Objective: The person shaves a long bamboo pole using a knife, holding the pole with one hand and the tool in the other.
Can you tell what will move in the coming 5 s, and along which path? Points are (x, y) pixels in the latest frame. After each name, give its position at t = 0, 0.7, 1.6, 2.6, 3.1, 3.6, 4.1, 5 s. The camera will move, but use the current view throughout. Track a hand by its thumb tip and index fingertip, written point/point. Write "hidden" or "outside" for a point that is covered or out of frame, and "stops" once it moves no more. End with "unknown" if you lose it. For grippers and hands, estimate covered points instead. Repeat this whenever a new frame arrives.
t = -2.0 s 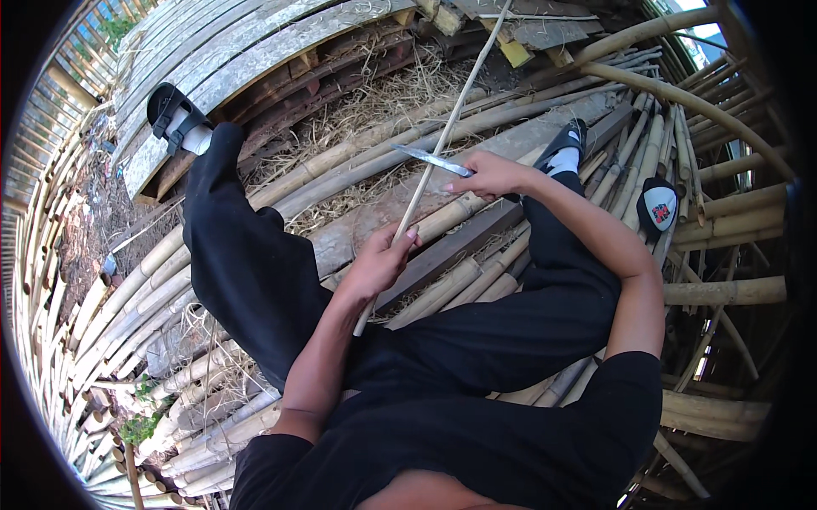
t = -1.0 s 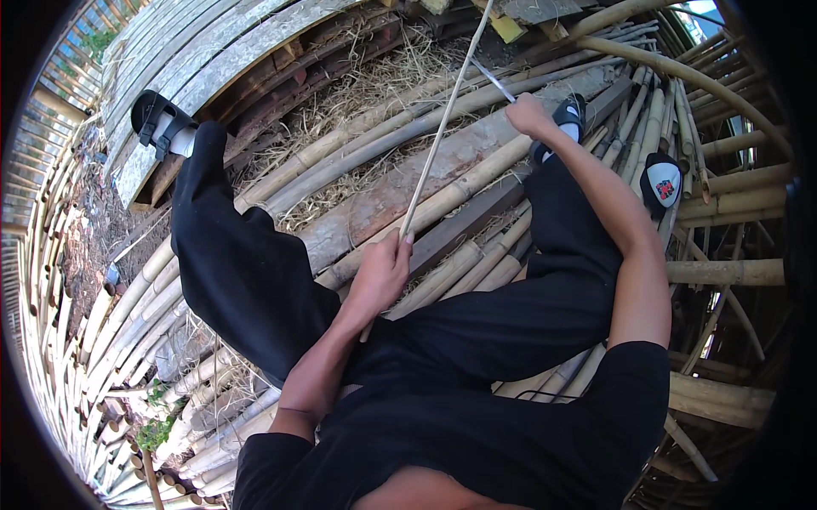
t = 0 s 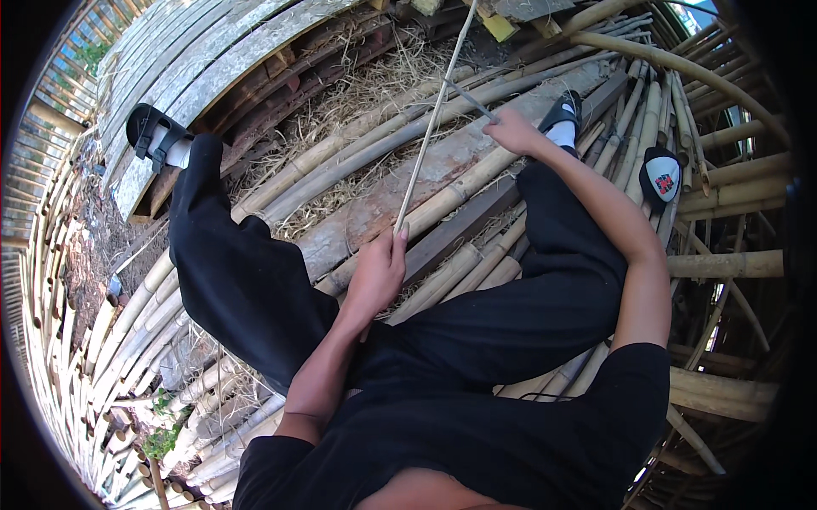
long thin bamboo strip: (417, 168) (412, 168) (408, 162) (399, 148) (402, 143) (397, 142) (380, 102) (353, 96)
knife with black handle: (483, 110) (458, 110) (435, 132) (444, 56) (468, 47) (459, 64) (467, 12) (470, 23)
left hand: (404, 232)/(397, 253) (398, 235)/(392, 258) (388, 235)/(380, 257) (378, 235)/(371, 255) (379, 234)/(370, 258) (376, 231)/(365, 242) (350, 185)/(348, 203) (315, 181)/(306, 211)
right hand: (486, 130)/(499, 136) (466, 126)/(476, 130) (450, 143)/(462, 146) (449, 76)/(457, 81) (479, 64)/(487, 66) (444, 72)/(458, 83) (469, 11)/(465, 39) (456, 36)/(474, 47)

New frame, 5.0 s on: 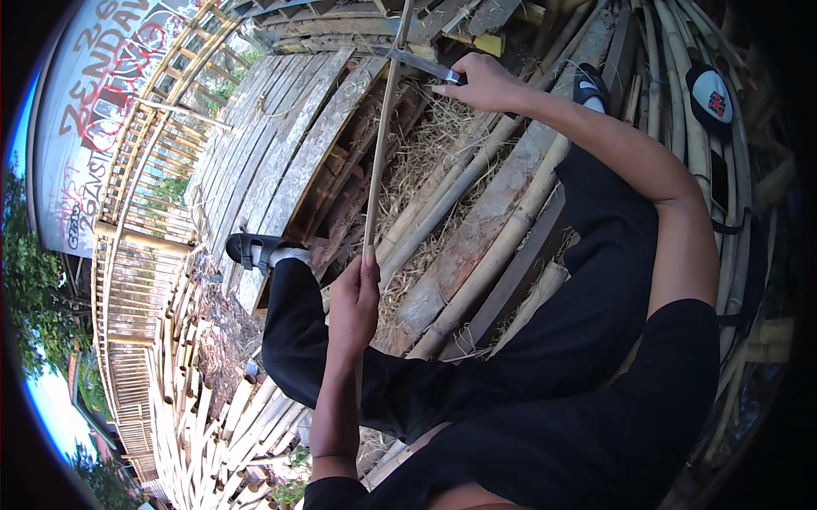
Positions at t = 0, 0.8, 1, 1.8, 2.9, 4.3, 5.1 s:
long thin bamboo strip: (377, 185) (411, 202) (405, 211) (401, 209) (406, 210) (376, 225) (377, 223)
knife with black handle: (439, 71) (462, 108) (438, 157) (427, 196) (491, 49) (396, 239) (398, 237)
left hand: (371, 260)/(375, 282) (398, 299)/(400, 310) (396, 297)/(397, 311) (394, 296)/(397, 311) (396, 303)/(396, 317) (385, 297)/(393, 315) (386, 299)/(394, 319)
right hand: (434, 91)/(458, 88) (465, 117)/(483, 106) (453, 173)/(461, 163) (456, 183)/(462, 169) (496, 66)/(509, 69) (411, 244)/(434, 232) (414, 232)/(443, 225)

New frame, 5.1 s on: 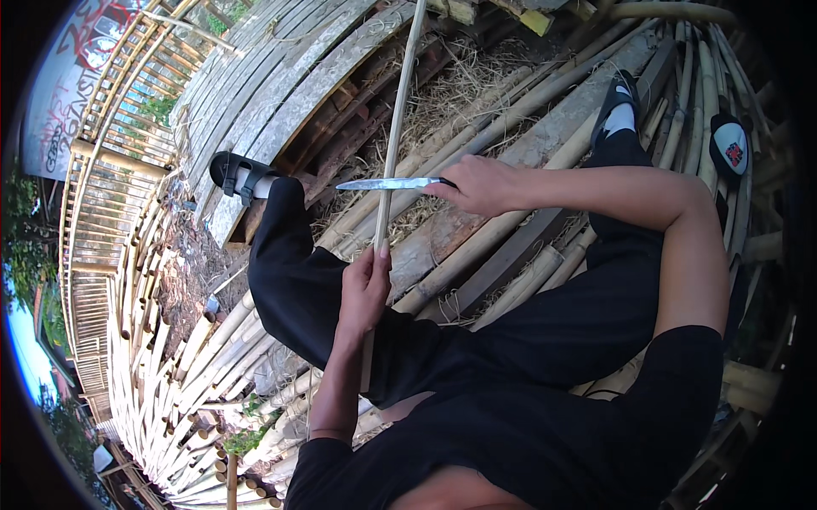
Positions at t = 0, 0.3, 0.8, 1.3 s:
long thin bamboo strip: (391, 163) (386, 178) (300, 234) (324, 272)
knife with black handle: (411, 184) (413, 150) outside (471, 7)
left hand: (385, 248)/(388, 271) (383, 248)/(387, 270) (329, 347)/(342, 363) (354, 346)/(369, 356)
right hand: (432, 181)/(460, 182) (430, 143)/(465, 144) (456, 10)/(485, 27) (489, 17)/(504, 40)

